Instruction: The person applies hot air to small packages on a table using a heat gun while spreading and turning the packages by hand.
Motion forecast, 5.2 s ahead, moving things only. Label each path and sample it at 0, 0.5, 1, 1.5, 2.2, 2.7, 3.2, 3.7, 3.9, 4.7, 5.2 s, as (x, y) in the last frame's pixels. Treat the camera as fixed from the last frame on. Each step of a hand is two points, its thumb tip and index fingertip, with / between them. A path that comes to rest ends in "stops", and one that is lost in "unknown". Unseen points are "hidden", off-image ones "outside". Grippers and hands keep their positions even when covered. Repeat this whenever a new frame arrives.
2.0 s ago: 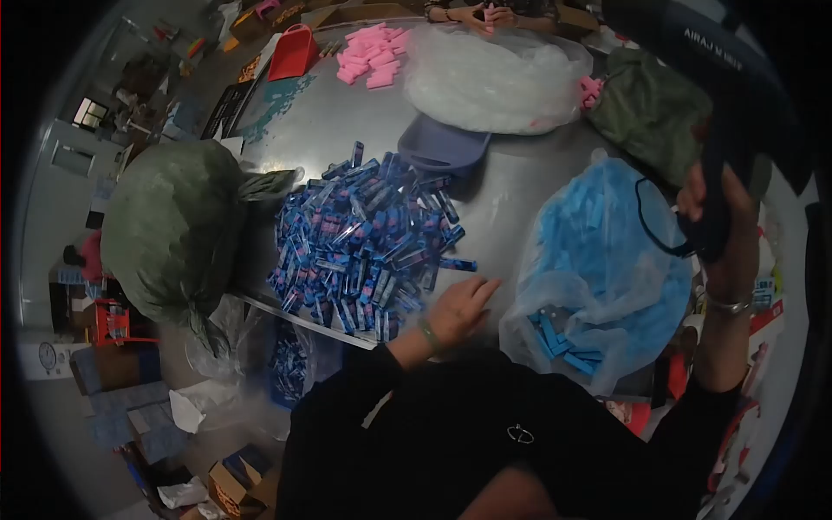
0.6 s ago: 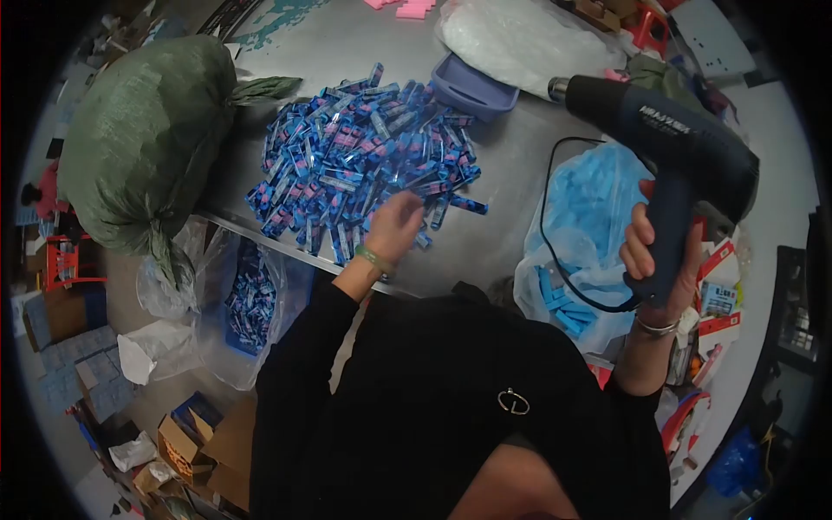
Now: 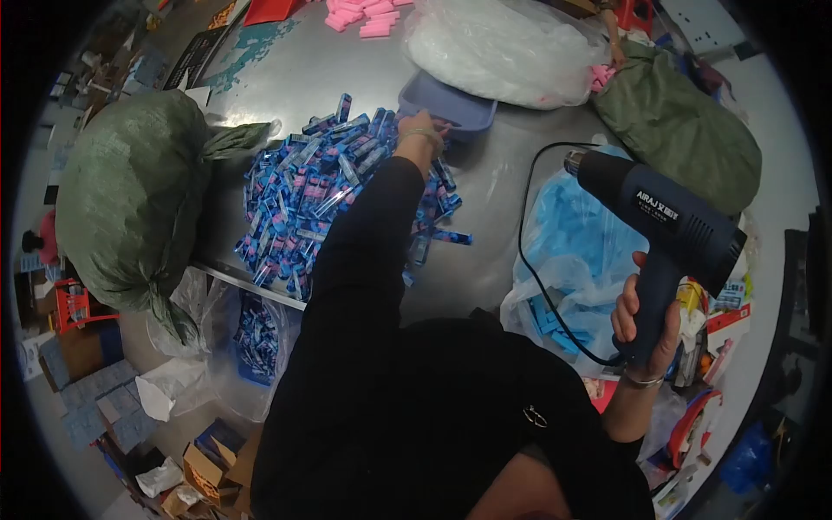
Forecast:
dark blue heat gun: (668, 231) (669, 206) (647, 189) (586, 177) (574, 183) (531, 153) (595, 128) (742, 272) (673, 273) (555, 233) (544, 228)
purple plastic scoop: (449, 107) (461, 94) (208, 111) (181, 241) (231, 75) (252, 94) stops
left hand: (424, 105)/(429, 114) (434, 38)/(436, 47) (136, 143)/(147, 148) (158, 242)/(155, 255) (194, 101)/(202, 98) (236, 104)/(245, 104) (207, 120)/(219, 125) (213, 180)/(212, 174) (256, 194)/(244, 180) (292, 300)/(316, 297) (287, 306)/(309, 305)
right hand: (679, 298)/(638, 252) (683, 271)/(643, 229) (671, 253)/(626, 219) (619, 238)/(561, 207) (611, 247)/(545, 217) (553, 202)/(499, 188) (614, 202)/(565, 165) (723, 375)/(720, 319) (675, 350)/(657, 304) (557, 272)/(539, 262) (548, 266)/(531, 260)

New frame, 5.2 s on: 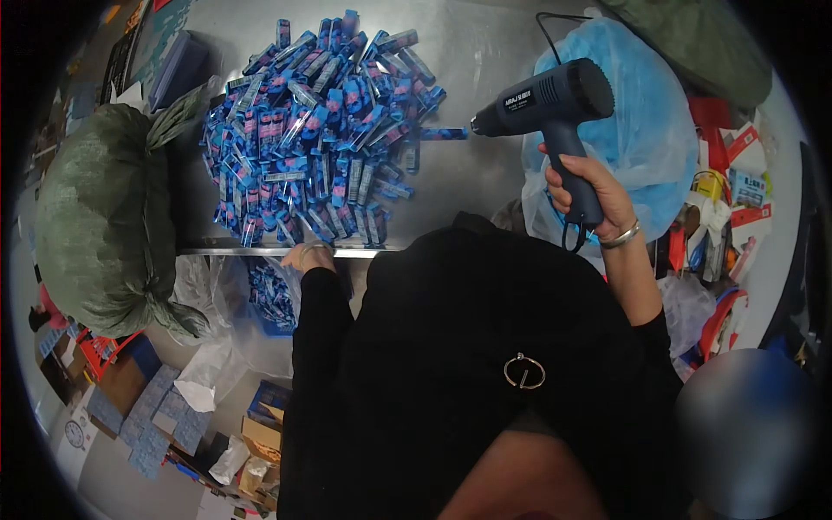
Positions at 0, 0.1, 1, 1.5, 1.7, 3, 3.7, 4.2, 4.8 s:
dark blue heat gun: (554, 109) (549, 107) (555, 109) (551, 107) (552, 104) (526, 56) (520, 52) (522, 53) (510, 37)
right hand: (567, 155)/(543, 149) (563, 150)/(540, 148) (573, 128)/(546, 138) (569, 125)/(543, 135) (568, 121)/(542, 131) (543, 67)/(515, 79) (533, 58)/(512, 75) (534, 59)/(513, 79) (519, 40)/(500, 59)

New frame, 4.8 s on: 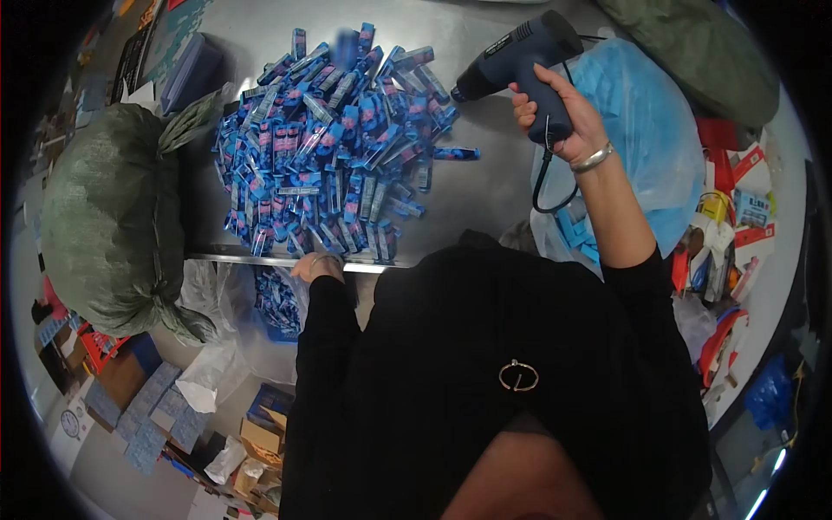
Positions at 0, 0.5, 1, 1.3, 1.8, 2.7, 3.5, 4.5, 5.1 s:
dark blue heat gun: (528, 64) (523, 58) (524, 61) (523, 67) (520, 36) (502, 6) outside outside outside
right hand: (537, 68)/(516, 86) (533, 64)/(511, 81) (533, 68)/(511, 85) (533, 76)/(509, 92) (528, 37)/(508, 53) (509, 3)/(484, 20) outside/(480, 14) outside outside

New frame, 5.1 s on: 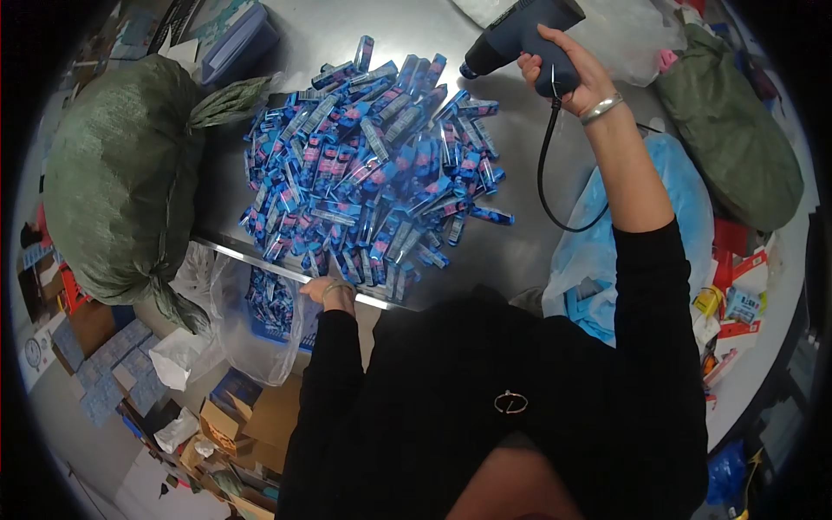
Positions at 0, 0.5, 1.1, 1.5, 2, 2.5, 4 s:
left hand: (304, 289)/(329, 282) (303, 288)/(325, 285) (302, 290)/(326, 283) (299, 291)/(329, 282) (302, 290)/(327, 284) (334, 292)/(322, 295) (306, 284)/(327, 285)

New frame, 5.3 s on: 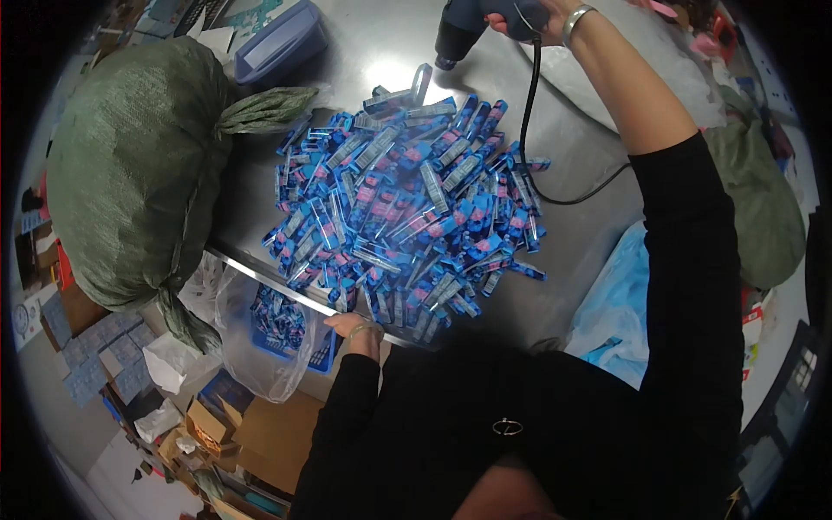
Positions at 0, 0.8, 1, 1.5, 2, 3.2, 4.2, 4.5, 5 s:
dark blue heat gun: hidden hidden hidden (576, 55) (594, 78) (535, 72) (471, 54) (439, 55) (467, 63)
left hand: (363, 323)/(345, 321) (361, 326)/(347, 326) (359, 326)/(346, 326) (355, 327)/(344, 328) (367, 317)/(344, 319) (327, 320)/(346, 315) (326, 318)/(347, 311) (322, 321)/(343, 314) (318, 321)/(339, 313)

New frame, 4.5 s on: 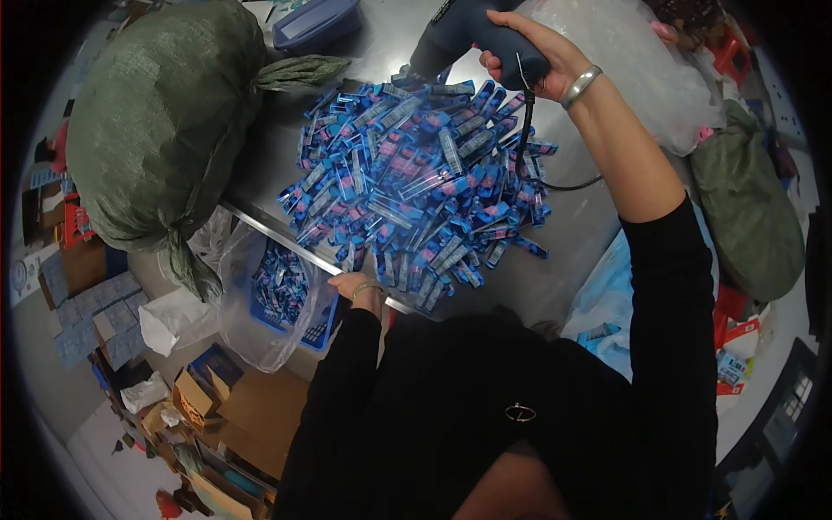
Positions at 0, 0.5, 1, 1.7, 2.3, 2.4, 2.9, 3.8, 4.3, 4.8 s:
dark blue heat gun: (468, 26) (489, 34) (489, 41) (530, 61) (494, 49) (491, 46) (542, 57) (589, 103) (627, 146) (645, 148)
left hand: (326, 282)/(347, 279) (322, 282)/(343, 278) (328, 281)/(349, 278) (327, 282)/(350, 279) (325, 282)/(348, 278) (330, 282)/(358, 278) (326, 281)/(351, 278) (330, 283)/(353, 271) (440, 104)/(433, 97) (456, 105)/(451, 97)
right hand: (483, 10)/(477, 41) (500, 22)/(494, 53) (503, 27)/(492, 58) (548, 59)/(533, 86) (517, 40)/(498, 72) (516, 37)/(498, 68) (549, 49)/(538, 76) (610, 112)/(592, 133) (642, 168)/(628, 190) (655, 173)/(641, 194)

